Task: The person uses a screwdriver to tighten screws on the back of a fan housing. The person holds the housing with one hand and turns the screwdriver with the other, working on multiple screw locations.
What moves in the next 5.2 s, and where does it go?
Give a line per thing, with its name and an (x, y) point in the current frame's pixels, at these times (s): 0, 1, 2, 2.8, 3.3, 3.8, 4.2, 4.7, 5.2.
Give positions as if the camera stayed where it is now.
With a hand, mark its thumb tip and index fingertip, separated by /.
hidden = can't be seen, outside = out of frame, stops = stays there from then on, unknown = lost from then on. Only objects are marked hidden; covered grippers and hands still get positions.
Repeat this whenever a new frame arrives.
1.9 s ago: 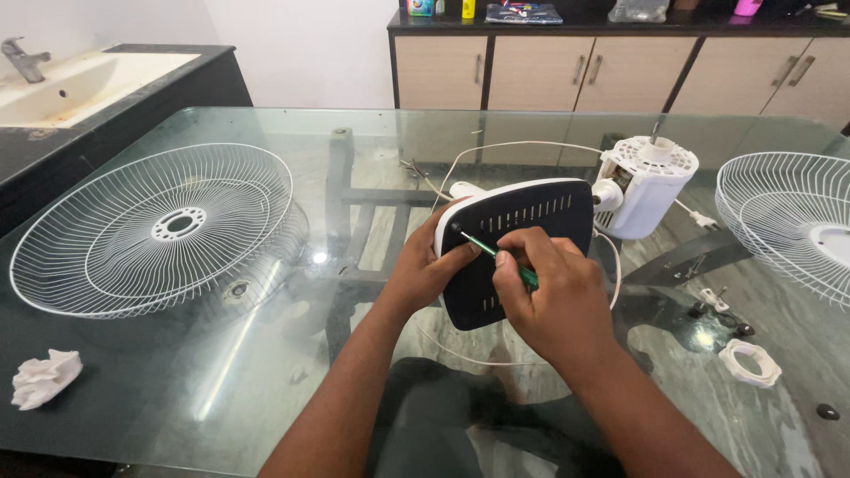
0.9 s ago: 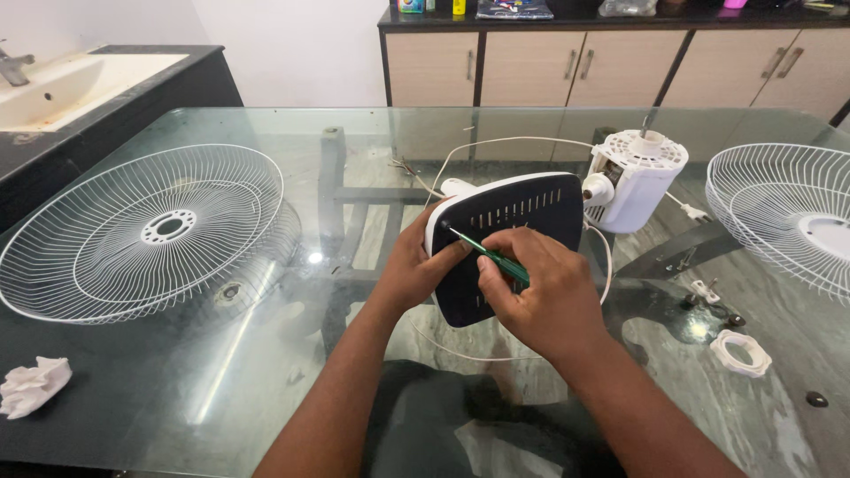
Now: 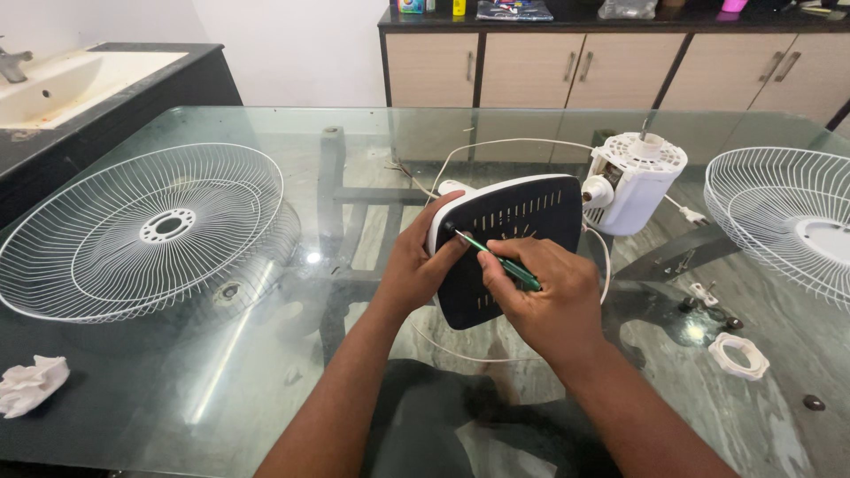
right hand: (484, 259)/(495, 245) (486, 255)/(500, 251) (483, 264)/(489, 250) (478, 271)/(478, 252) (478, 276)/(475, 258) (481, 268)/(484, 255) (482, 261)/(489, 252) (487, 256)/(495, 254) (480, 262)/(491, 250)

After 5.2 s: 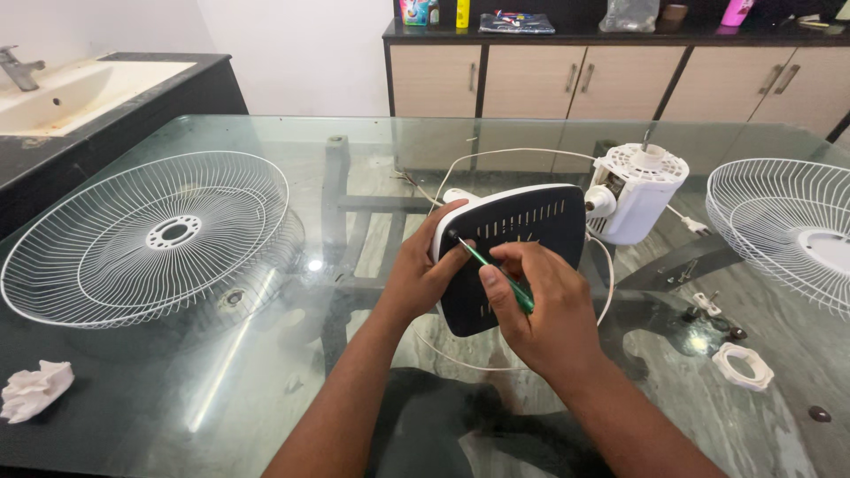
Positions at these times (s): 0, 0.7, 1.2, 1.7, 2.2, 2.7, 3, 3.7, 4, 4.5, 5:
left hand: (471, 245)/(463, 204) (471, 243)/(464, 202) (472, 244)/(465, 204) (472, 244)/(465, 202) (471, 244)/(463, 203) (471, 243)/(463, 202) (473, 241)/(465, 201) (463, 241)/(452, 196) (449, 239)/(455, 217) (451, 241)/(455, 227) (456, 240)/(453, 228)
right hand: (486, 270)/(496, 259) (488, 267)/(500, 264) (482, 274)/(499, 255) (472, 284)/(479, 268) (482, 289)/(480, 268) (483, 277)/(491, 265) (478, 278)/(487, 258) (487, 277)/(482, 257) (491, 275)/(486, 254) (489, 276)/(492, 254) (486, 274)/(497, 260)

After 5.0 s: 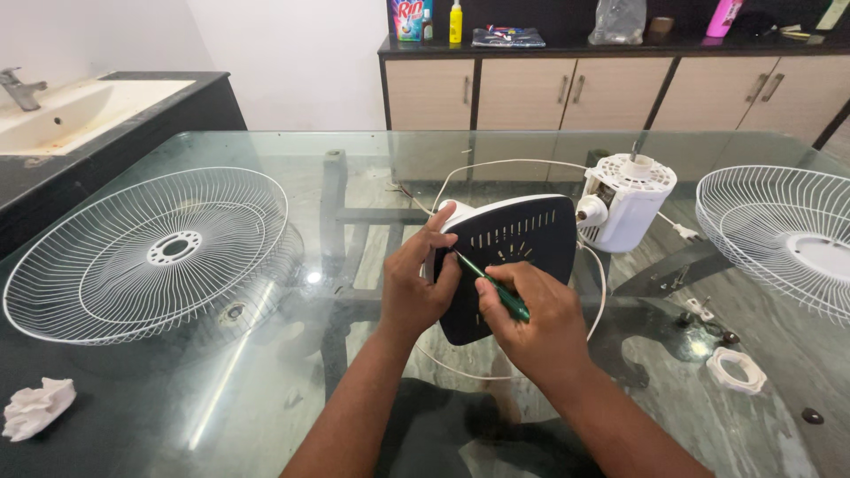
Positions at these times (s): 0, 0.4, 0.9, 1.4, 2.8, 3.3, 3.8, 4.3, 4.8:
right hand: (479, 286)/(489, 272) (469, 295)/(471, 278) (481, 288)/(489, 275) (480, 278)/(492, 277) (478, 284)/(494, 280) (477, 282)/(488, 271) (470, 294)/(476, 279) (475, 291)/(481, 275) (475, 283)/(491, 280)

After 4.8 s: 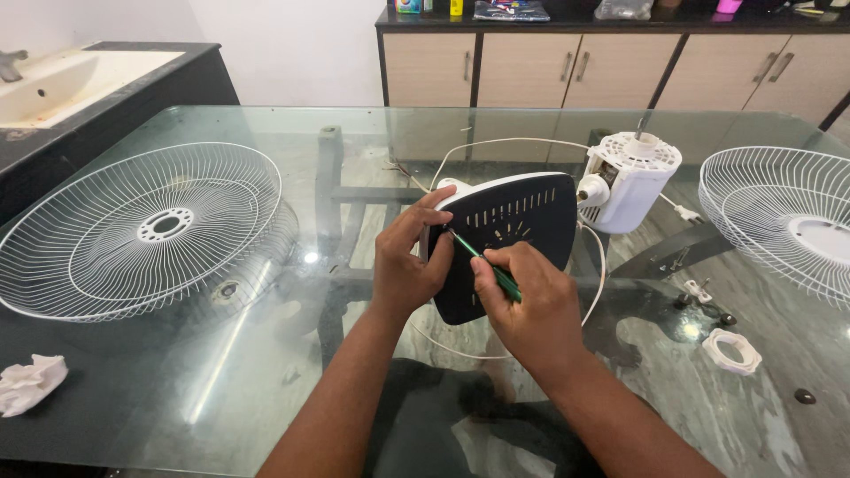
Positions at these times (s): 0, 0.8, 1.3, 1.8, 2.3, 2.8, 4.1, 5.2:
right hand: (473, 263)/(490, 260) (471, 276)/(471, 257) (474, 270)/(481, 258) (472, 267)/(482, 256) (478, 262)/(490, 259) (471, 267)/(485, 258) (474, 266)/(484, 254) (481, 260)/(490, 251)

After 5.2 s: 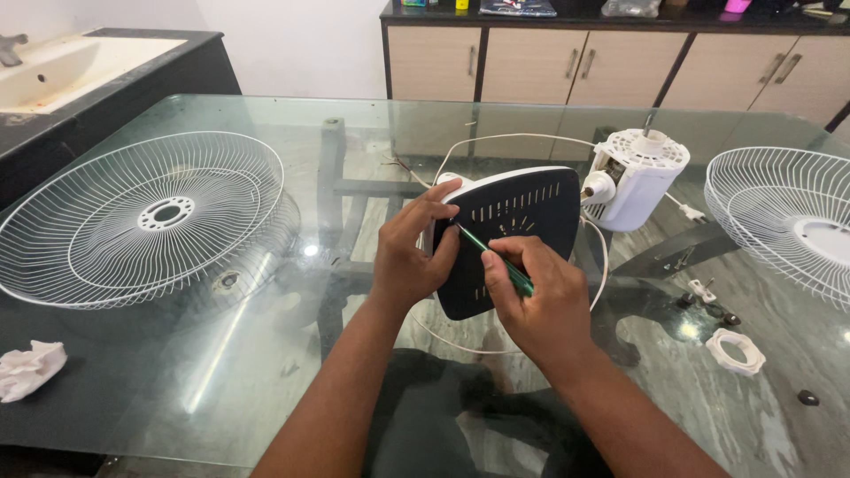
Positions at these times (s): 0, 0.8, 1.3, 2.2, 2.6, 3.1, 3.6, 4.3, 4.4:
right hand: (486, 254)/(495, 246) (482, 273)/(476, 252) (483, 262)/(491, 251) (481, 255)/(495, 248) (472, 266)/(485, 239) (475, 270)/(472, 252) (484, 258)/(489, 248) (479, 261)/(494, 249) (485, 259)/(499, 243)

